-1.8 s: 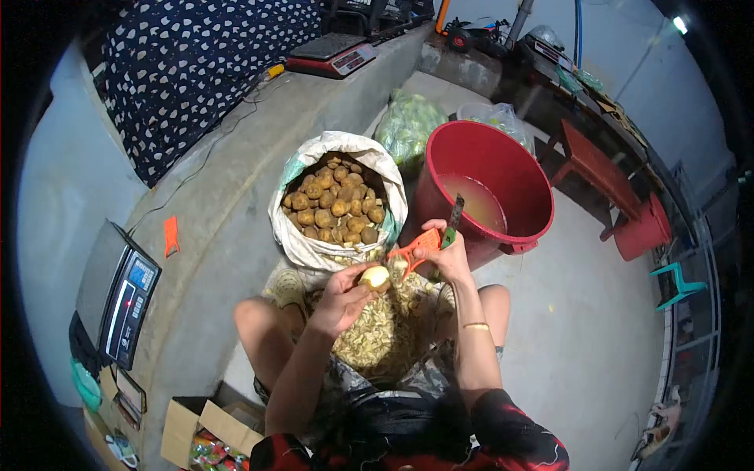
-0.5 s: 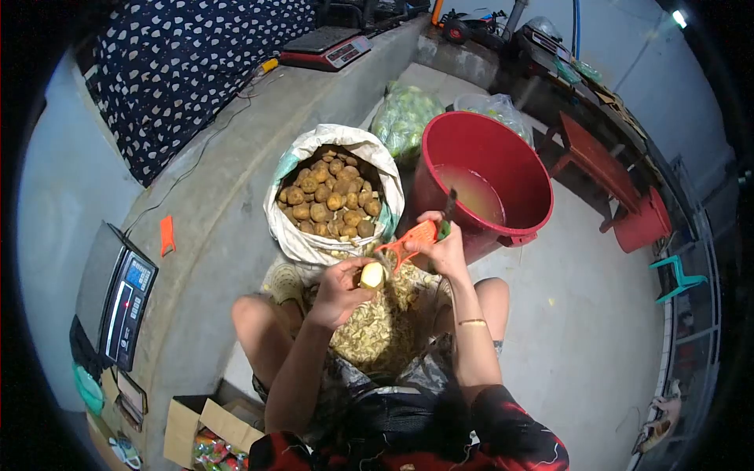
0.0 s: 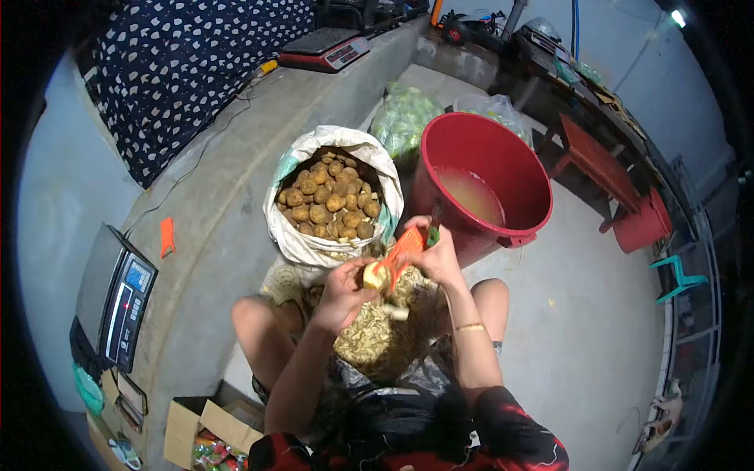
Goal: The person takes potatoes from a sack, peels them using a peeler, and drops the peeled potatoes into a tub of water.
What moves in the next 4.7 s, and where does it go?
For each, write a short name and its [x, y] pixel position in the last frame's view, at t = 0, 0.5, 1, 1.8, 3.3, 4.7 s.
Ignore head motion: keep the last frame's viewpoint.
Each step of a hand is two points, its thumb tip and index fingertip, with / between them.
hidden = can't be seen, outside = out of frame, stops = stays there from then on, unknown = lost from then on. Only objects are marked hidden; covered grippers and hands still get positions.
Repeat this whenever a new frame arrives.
orange peeler: [403, 251] [399, 258] [406, 252] [414, 238] [407, 244] [406, 248]
green-handled knife: [434, 232] [434, 238] [442, 230] [455, 221] [446, 224] [440, 225]
small potato: [376, 276] [371, 275] [372, 277] [363, 265] [371, 276] [373, 281]
left hand: [377, 290]/[373, 260] [374, 285]/[371, 257] [375, 291]/[371, 261] [354, 269]/[362, 250] [368, 279]/[372, 264] [371, 293]/[367, 268]
right hand: [397, 254]/[411, 230] [395, 264]/[408, 237] [402, 256]/[414, 230] [410, 237]/[427, 218] [407, 241]/[422, 223] [404, 242]/[417, 226]

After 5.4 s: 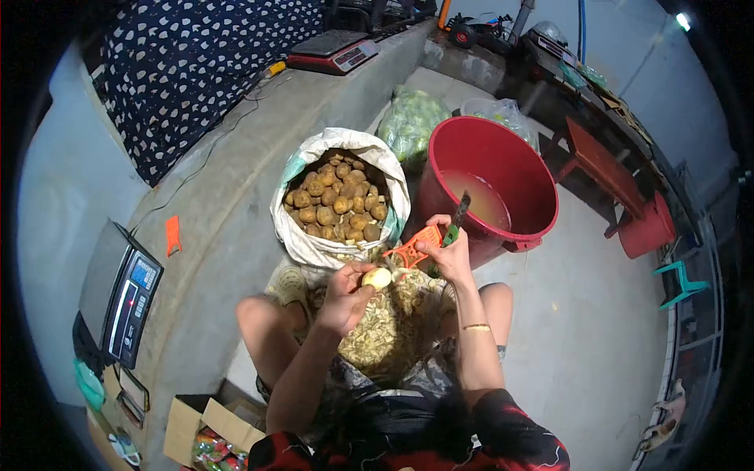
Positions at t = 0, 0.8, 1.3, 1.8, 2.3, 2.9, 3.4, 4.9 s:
orange peeler: [416, 247] [420, 246] [420, 259] [502, 237] [512, 244] [483, 239] [472, 234] [400, 269]
green-handled knife: [455, 226] [462, 226] [462, 236] [542, 239] [547, 244] [517, 228] [506, 222] [434, 249]
small potato: [377, 279] [380, 285] [384, 277] [436, 295] hidden hidden hidden hidden
left hand: [374, 287]/[371, 266] [381, 295]/[376, 270] [375, 279]/[383, 267] [434, 286]/[440, 280] [409, 234]/[408, 233] [385, 181]/[378, 181] [384, 175]/[377, 178] [376, 300]/[376, 268]
right hand: [413, 246]/[427, 227] [420, 242]/[433, 224] [420, 258]/[432, 236] [506, 234]/[521, 223] [519, 238]/[529, 232] [485, 229]/[499, 221] [474, 225]/[490, 217] [398, 272]/[412, 249]

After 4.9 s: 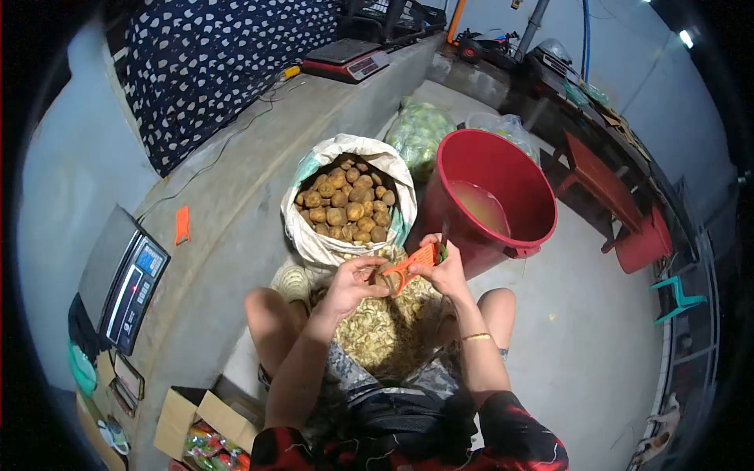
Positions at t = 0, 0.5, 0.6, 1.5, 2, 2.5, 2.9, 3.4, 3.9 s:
orange peeler: [410, 265] [426, 256] [421, 259] [428, 251] [425, 248] [426, 248] [415, 260] stops
green-handled knife: [443, 247] [460, 239] [453, 241] [460, 233] [458, 233] [457, 233] [448, 241] stops
right hand: [408, 268]/[422, 247] [423, 256]/[438, 237] [418, 263]/[432, 242] [425, 252]/[436, 235] [422, 250]/[434, 234] [421, 249]/[434, 231] [413, 260]/[424, 239] stops

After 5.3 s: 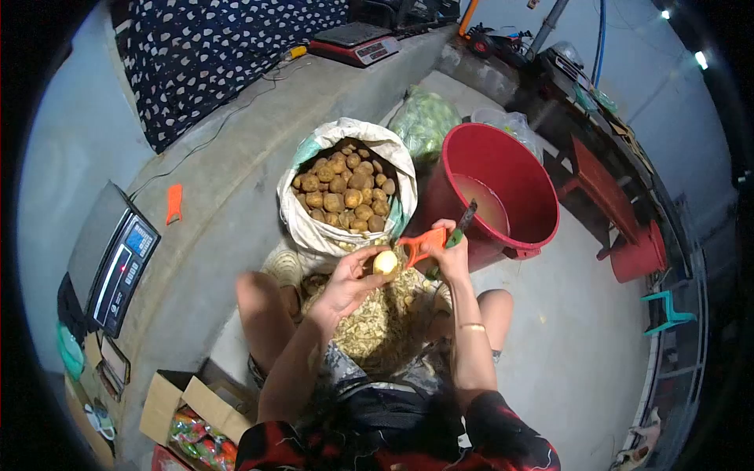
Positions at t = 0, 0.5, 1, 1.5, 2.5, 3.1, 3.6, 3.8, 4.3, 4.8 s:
orange peeler: [423, 245] [421, 245] [422, 245] [423, 243] [423, 246] [421, 255] [427, 251] [414, 259] [371, 279] [384, 271]
green-handled knife: [459, 231] [458, 231] [457, 231] [459, 228] [457, 229] [463, 233] [461, 230] [437, 243] [385, 259] [400, 250]
oval potato: [385, 265] [383, 264] [386, 264] [390, 260] [387, 271] [387, 274] [385, 268] [374, 256] [355, 246] [365, 247]
left hand: [385, 278]/[386, 249] [381, 277]/[384, 248] [386, 281]/[386, 247] [382, 273]/[385, 248] [390, 286]/[390, 261] [390, 285]/[389, 259] [389, 283]/[387, 254] [375, 265]/[368, 231] [350, 251]/[346, 230] [363, 253]/[360, 235]
right hand: [419, 245]/[433, 229] [418, 245]/[433, 229] [415, 251]/[430, 231] [420, 246]/[435, 226] [420, 245]/[432, 226] [421, 252]/[434, 231] [427, 248]/[438, 232] [413, 261]/[425, 240] [373, 276]/[382, 252] [385, 265]/[395, 244]

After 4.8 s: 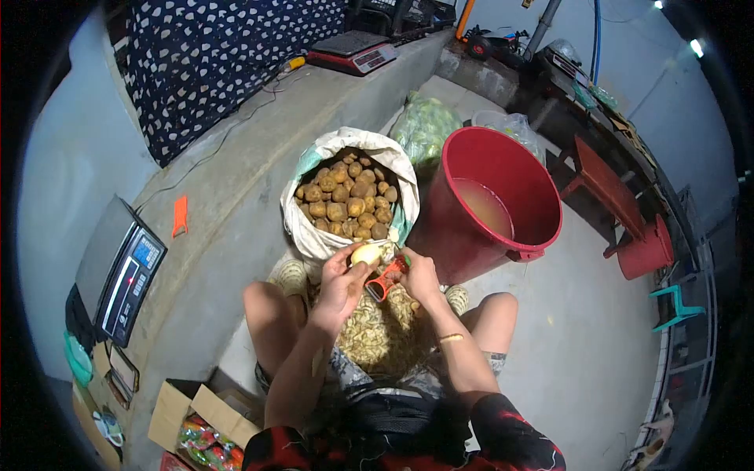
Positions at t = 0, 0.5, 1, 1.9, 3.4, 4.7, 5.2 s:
orange peeler: [386, 278] [442, 262] [498, 260] [459, 251] [382, 290] [387, 285] [387, 291]
green-handled knife: [402, 257] [473, 244] [531, 246] [484, 233] [397, 267] stops
oval potato: [366, 256] [393, 279] [482, 160] hidden hidden hidden hidden
large potato: hidden hidden hidden hidden [369, 254] [378, 260] [383, 264]
left hand: [365, 261]/[361, 243] [390, 273]/[395, 279] [432, 225]/[435, 211] [344, 176]/[340, 168] [359, 260]/[371, 239] [381, 278]/[372, 240] [386, 286]/[379, 249]
right hand: [388, 272]/[397, 251] [445, 261]/[453, 242] [501, 256]/[509, 244] [461, 245]/[470, 236] [386, 285]/[398, 261] [388, 282]/[400, 262] [395, 281]/[407, 266]

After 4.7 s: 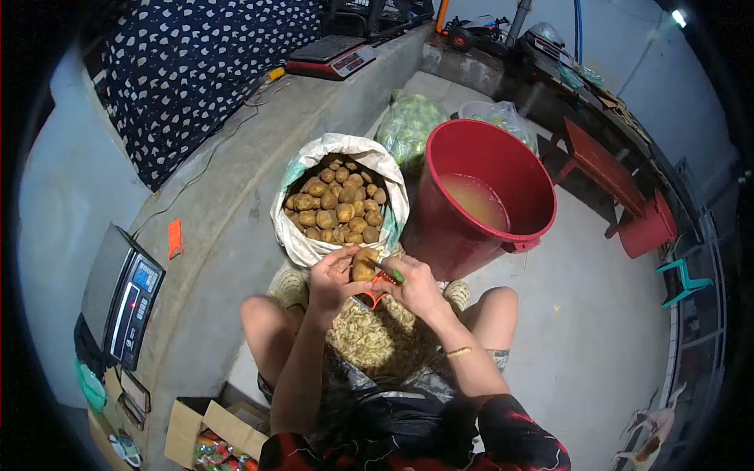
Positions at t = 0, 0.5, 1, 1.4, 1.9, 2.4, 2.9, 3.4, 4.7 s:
orange peeler: [377, 290] [379, 296] [377, 290] [367, 293] [383, 287] [403, 266] [418, 253] [409, 265] [420, 259]
green-handled knife: [388, 271] [390, 268] [393, 267] [382, 276] [398, 262] [437, 247] [450, 237] [445, 244] [456, 234]
large potato: [364, 266] [370, 270] [352, 263] [362, 262] [358, 258] [378, 283] [386, 289] [385, 286] [381, 284]
left hand: [368, 284]/[357, 246] [374, 292]/[365, 255] [353, 279]/[350, 244] [364, 278]/[353, 251] [347, 268]/[356, 240] [382, 296]/[382, 266] [383, 308]/[385, 281] [381, 296]/[381, 269] [383, 298]/[382, 264]
right hand: [377, 287]/[387, 266] [385, 285]/[396, 269] [381, 285]/[391, 265] [373, 287]/[382, 266] [382, 285]/[396, 265] [401, 270]/[415, 249] [415, 254]/[428, 237] [409, 263]/[422, 242] [416, 261]/[426, 239]

